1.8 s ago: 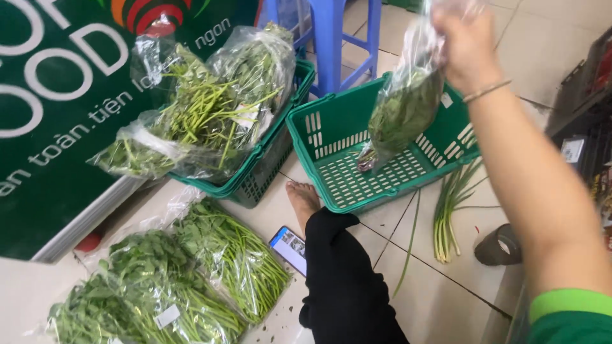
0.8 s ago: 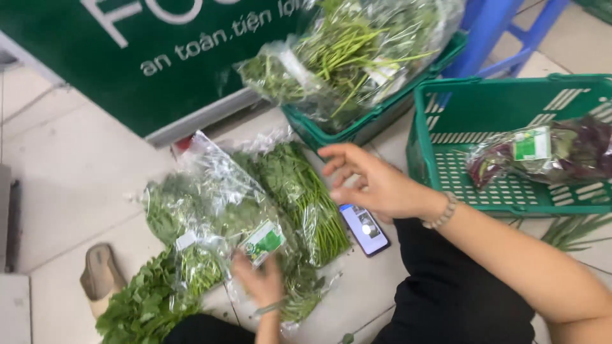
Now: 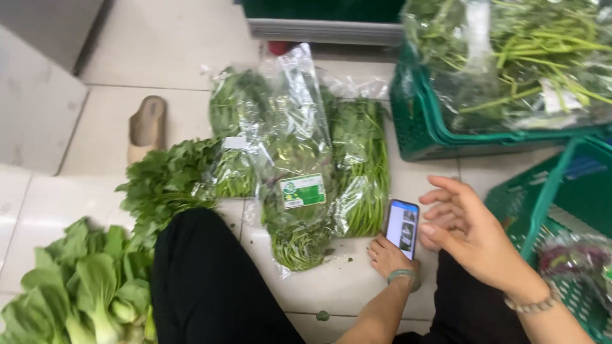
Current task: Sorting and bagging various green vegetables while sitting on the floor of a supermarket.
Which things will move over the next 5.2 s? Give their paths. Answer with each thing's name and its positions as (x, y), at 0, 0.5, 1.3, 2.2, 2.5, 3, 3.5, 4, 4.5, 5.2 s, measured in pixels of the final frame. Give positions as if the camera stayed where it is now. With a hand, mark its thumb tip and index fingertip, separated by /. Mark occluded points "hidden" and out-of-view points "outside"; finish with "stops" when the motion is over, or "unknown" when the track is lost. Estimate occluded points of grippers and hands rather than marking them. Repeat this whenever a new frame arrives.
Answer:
smartphone in dark case: (402, 230) (369, 233) (287, 204) (288, 213) (290, 210) (293, 210) (292, 210) (297, 222) (289, 237) (287, 239)
left hand: (410, 261)/(375, 237) (397, 285)/(359, 234) (305, 250)/(295, 213) (307, 244)/(297, 222) (305, 247)/(300, 221) (304, 249)/(300, 216) (303, 256)/(300, 217) (302, 258)/(301, 230) (290, 264)/(294, 247) (305, 280)/(292, 250)
right hand: (426, 235)/(428, 185) (417, 215)/(429, 191) (338, 257)/(320, 192) (333, 263)/(317, 202) (339, 261)/(320, 200) (340, 261)/(322, 200) (340, 265)/(320, 197) (338, 266)/(320, 209) (326, 279)/(311, 230) (320, 284)/(305, 238)

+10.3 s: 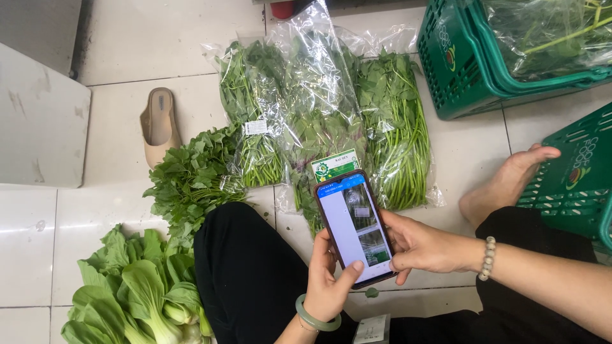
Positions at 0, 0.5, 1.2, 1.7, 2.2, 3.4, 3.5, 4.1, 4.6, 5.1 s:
right hand: (391, 266)/(356, 218) (385, 264)/(359, 222) (378, 248)/(356, 218) (386, 263)/(358, 220) (383, 266)/(358, 226) (385, 261)/(362, 226) (384, 259)/(363, 227) (386, 257)/(363, 229) (381, 244)/(365, 231) (383, 257)/(364, 231)

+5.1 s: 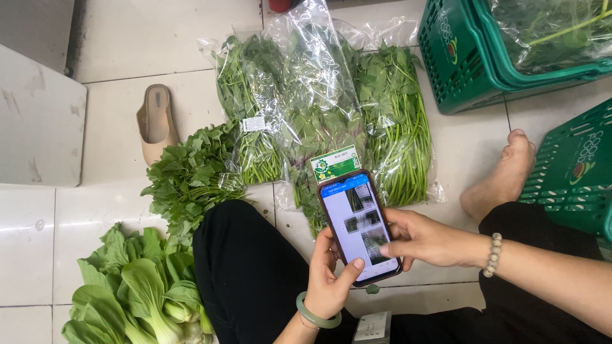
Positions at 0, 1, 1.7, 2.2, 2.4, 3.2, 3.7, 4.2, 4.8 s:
left hand: (362, 261)/(347, 230) (362, 261)/(348, 228) (361, 260)/(347, 226) (361, 259)/(346, 227) (361, 260)/(347, 227) (361, 261)/(348, 230) (369, 266)/(347, 223) (383, 273)/(337, 209) (376, 276)/(336, 211)
right hand: (383, 255)/(364, 229) (386, 253)/(364, 229) (382, 235)/(365, 227) (382, 232)/(365, 227) (382, 235)/(365, 227) (382, 239)/(368, 231) (383, 236)/(366, 227) (385, 251)/(360, 219) (387, 248)/(361, 219)

